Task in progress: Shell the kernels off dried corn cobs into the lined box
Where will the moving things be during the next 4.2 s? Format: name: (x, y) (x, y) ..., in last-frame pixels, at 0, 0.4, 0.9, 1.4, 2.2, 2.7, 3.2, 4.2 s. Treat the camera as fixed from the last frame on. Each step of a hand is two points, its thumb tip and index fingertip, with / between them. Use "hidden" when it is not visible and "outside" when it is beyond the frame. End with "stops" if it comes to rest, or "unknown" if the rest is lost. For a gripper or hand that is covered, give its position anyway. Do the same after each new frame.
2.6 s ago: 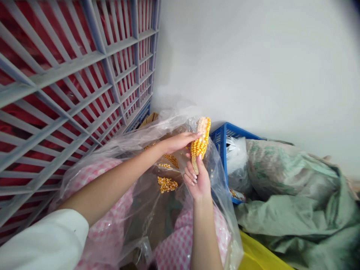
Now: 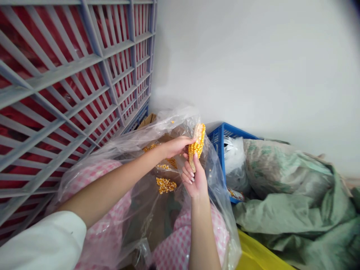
right hand: (194, 153)/(184, 156) (191, 154)/(181, 157) (189, 154)/(179, 158) (186, 153)/(178, 159) (191, 155)/(184, 161) (190, 154)/(184, 163) (193, 154)/(184, 159) (194, 154)/(183, 160)

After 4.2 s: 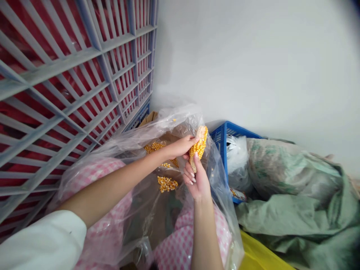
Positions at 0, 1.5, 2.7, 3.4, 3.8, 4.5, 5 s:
dried yellow corn cob: (199, 145) (195, 143) (193, 142) (196, 143) (196, 143) (195, 143) (191, 143)
left hand: (202, 138)/(199, 143) (201, 137)/(196, 146) (196, 134)/(193, 146) (201, 135)/(196, 147) (200, 138)/(192, 148) (199, 136)/(192, 147) (194, 129)/(194, 145)
right hand: (196, 153)/(185, 159) (190, 154)/(183, 160) (183, 154)/(184, 164) (185, 156)/(185, 163) (183, 157)/(187, 166) (183, 158)/(186, 163) (182, 159)/(183, 162)

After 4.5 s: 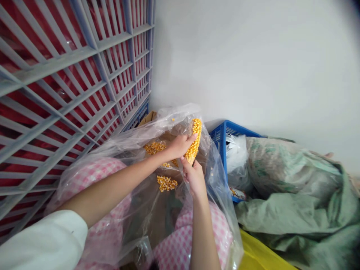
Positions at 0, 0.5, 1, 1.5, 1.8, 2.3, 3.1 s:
dried yellow corn cob: (193, 142) (190, 142) (187, 142) (189, 141) (183, 143) (185, 143) (181, 145)
left hand: (197, 135)/(191, 146) (193, 128)/(193, 144) (188, 128)/(191, 135) (187, 122)/(191, 133) (178, 118)/(189, 129) (180, 124)/(190, 128) (176, 123)/(186, 127)
right hand: (181, 157)/(184, 163) (181, 158)/(181, 162) (179, 157)/(179, 160) (181, 159)/(180, 160) (178, 162)/(179, 161) (179, 162)/(179, 162) (175, 163)/(177, 165)

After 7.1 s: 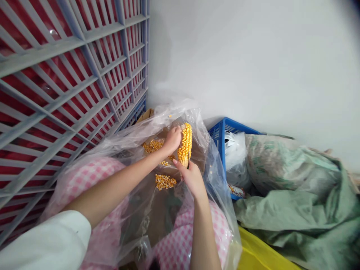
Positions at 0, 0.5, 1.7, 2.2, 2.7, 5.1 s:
left hand: (180, 126)/(183, 133) (187, 128)/(185, 136) (188, 130)/(187, 139) (183, 134)/(180, 142) (185, 134)/(182, 143) unknown
right hand: (175, 160)/(179, 169) (175, 161)/(176, 169) (176, 160)/(180, 171) (170, 166)/(176, 178) (173, 165)/(177, 175) (175, 158)/(177, 166)

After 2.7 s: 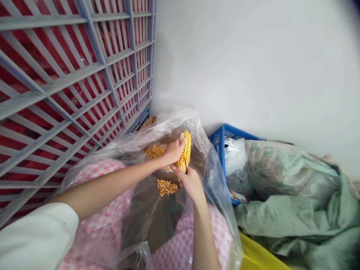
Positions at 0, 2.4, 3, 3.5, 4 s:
dried yellow corn cob: (184, 151) (182, 146) (184, 148) (186, 147) (190, 145)
right hand: (174, 167)/(178, 176) (176, 160)/(178, 169) (178, 161)/(180, 169) (180, 159)/(182, 168) (185, 156)/(188, 168)

